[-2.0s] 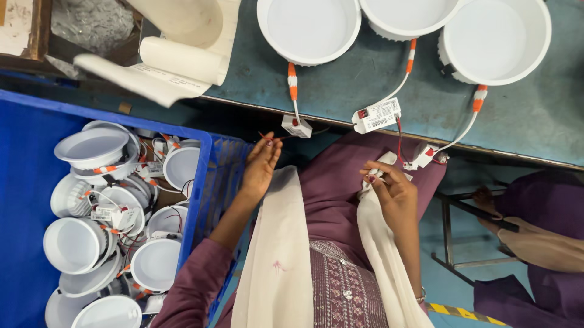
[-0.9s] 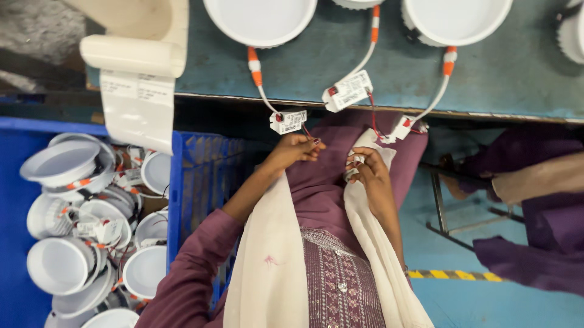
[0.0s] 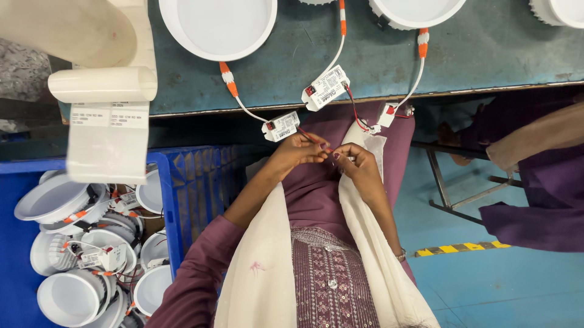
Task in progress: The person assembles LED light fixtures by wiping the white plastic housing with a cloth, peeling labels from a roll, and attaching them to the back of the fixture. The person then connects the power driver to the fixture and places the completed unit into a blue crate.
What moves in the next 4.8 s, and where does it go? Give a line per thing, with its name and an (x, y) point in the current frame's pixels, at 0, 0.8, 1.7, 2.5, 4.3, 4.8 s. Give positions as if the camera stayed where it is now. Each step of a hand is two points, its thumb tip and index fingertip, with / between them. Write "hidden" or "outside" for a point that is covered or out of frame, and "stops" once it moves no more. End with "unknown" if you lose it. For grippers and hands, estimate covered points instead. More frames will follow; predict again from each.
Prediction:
small white driver box with wires: (281, 127) (277, 125) (281, 125) (278, 128) hidden (271, 152)
small white wire connector: (338, 157) (338, 154) (338, 154) (337, 153) (279, 163) (279, 163)
left hand: (320, 145)/(325, 144) (321, 147)/(322, 143) (328, 151)/(326, 146) (318, 149)/(319, 146) (275, 104)/(275, 96) outside
right hand: (337, 155)/(334, 157) (341, 157)/(337, 148) (340, 155)/(335, 150) (340, 152)/(336, 147) (329, 155)/(323, 151) (340, 159)/(335, 158)

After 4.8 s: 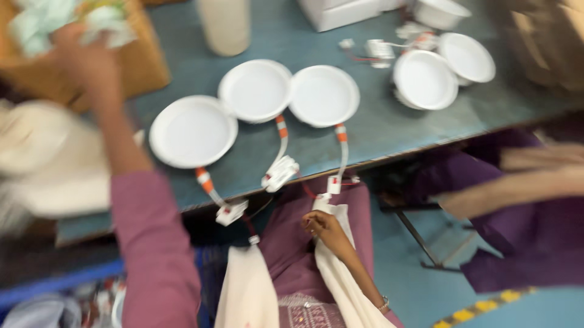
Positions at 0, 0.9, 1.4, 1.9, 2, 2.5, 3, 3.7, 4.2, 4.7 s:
mint green cloth: (55, 20) (330, 252) (228, 196) (263, 193) (287, 219) (304, 207) (295, 224) (303, 212) (317, 202) (304, 191)
left hand: (101, 40)/(79, 26) (318, 242)/(324, 235) (174, 139)/(202, 136) (202, 148)/(234, 152) (238, 172)/(282, 171) (296, 229)/(292, 208) (283, 213)/(289, 196) (287, 192)/(292, 170) (274, 203)/(292, 203) (285, 176)/(295, 158)
right hand: (307, 222)/(302, 223) (328, 268)/(327, 245) (316, 264)/(307, 241) (302, 266)/(286, 249) (309, 261)/(290, 240) (313, 226)/(307, 199) (321, 216)/(303, 204) (330, 202)/(324, 173) (355, 197)/(339, 195) (335, 190)/(342, 184)

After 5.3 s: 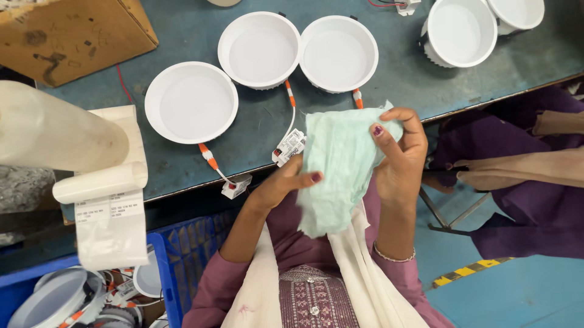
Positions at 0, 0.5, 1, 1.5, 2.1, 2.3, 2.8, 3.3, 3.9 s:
mint green cloth: (339, 164) (320, 159) (323, 161) (342, 171) (337, 191) (338, 189) (338, 179) (256, 150) (257, 137)
left hand: (320, 180)/(331, 165) (316, 163)/(319, 145) (317, 187)/(318, 153) (300, 178)/(309, 166) (312, 168)/(328, 159) (322, 175)/(322, 170) (320, 189)/(320, 168) (250, 142)/(236, 123) (262, 137)/(253, 123)
right hand: (375, 128)/(385, 118) (365, 162)/(337, 150) (351, 175)/(342, 163) (365, 177)/(362, 164) (348, 188)/(348, 174) (378, 177)/(369, 151) (350, 178)/(346, 169) (280, 160)/(284, 155) (281, 145)/(286, 140)

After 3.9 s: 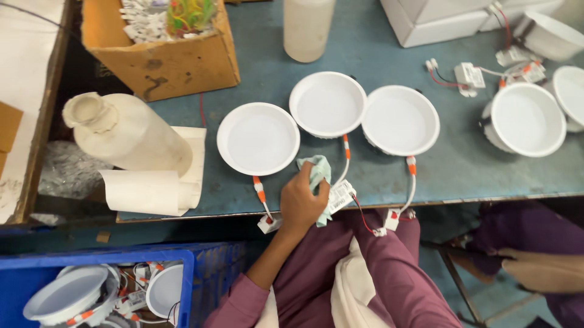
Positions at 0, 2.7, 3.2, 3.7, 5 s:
mint green cloth: (319, 178) (456, 151) (444, 148) (425, 159) (429, 158)
translucent plastic bottle: (308, 26) hidden hidden hidden (462, 62)
right hand: (321, 185)/(326, 180) (463, 165)/(468, 152) (481, 155)/(457, 137) (482, 154)/(442, 133) (480, 161)/(450, 140)

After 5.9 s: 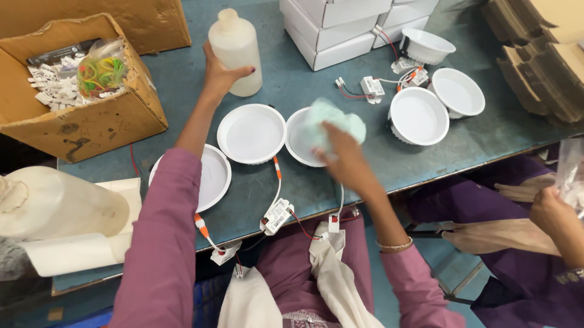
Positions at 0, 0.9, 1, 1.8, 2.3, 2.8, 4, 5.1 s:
mint green cloth: (330, 126) (335, 162) (342, 161) (347, 163) (312, 179) (340, 170) (329, 126) (350, 180)
round white LED fixture: (310, 138) (317, 159) (319, 159) (321, 161) (326, 162) (317, 169) (330, 170) (325, 163)
left hand: (253, 72)/(218, 34) (308, 147)/(307, 131) (309, 152)/(309, 132) (294, 145)/(302, 133) (295, 148)/(302, 136) (298, 150)/(308, 138) (312, 149)/(314, 138) (297, 141)/(306, 142)
right hand: (322, 148)/(329, 125) (308, 203)/(316, 172) (309, 198)/(322, 165) (326, 183)/(329, 165) (295, 209)/(302, 185) (330, 196)/(331, 175) (315, 157)/(316, 146) (344, 208)/(336, 188)

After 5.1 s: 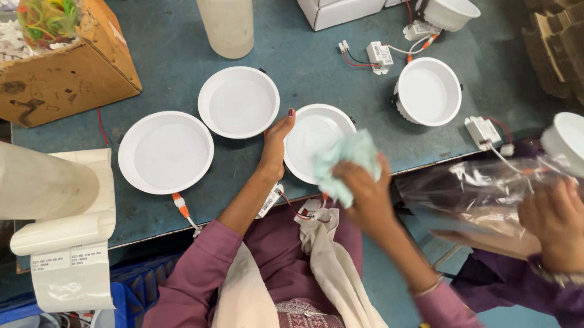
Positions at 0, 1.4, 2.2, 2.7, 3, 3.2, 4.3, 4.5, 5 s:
mint green cloth: (347, 162) (341, 162) (310, 161) (394, 239) (408, 226) (404, 219) (368, 105) (257, 92) (303, 151)
round white LED fixture: (319, 143) (321, 130) (313, 129) (303, 169) (305, 87) (307, 85) (324, 69) stops
round white LED fixture: (238, 102) (238, 102) (238, 102) (238, 102) (238, 102) (238, 102) (238, 102) (225, 104) (285, 137)
left hand: (291, 114)/(302, 116) (283, 105)/(295, 114) (279, 106)/(287, 118) (259, 134)/(282, 138) (228, 71)/(261, 71) (225, 26)/(245, 26) (301, 106)/(291, 88) (258, 161)/(261, 143) (264, 151)/(250, 143)
right hand: (337, 192)/(330, 170) (300, 183)/(323, 151) (305, 186)/(302, 173) (413, 241)/(406, 221) (431, 227)/(423, 208) (433, 217)/(424, 203) (375, 109)/(371, 84) (264, 129)/(249, 98) (298, 179)/(300, 169)

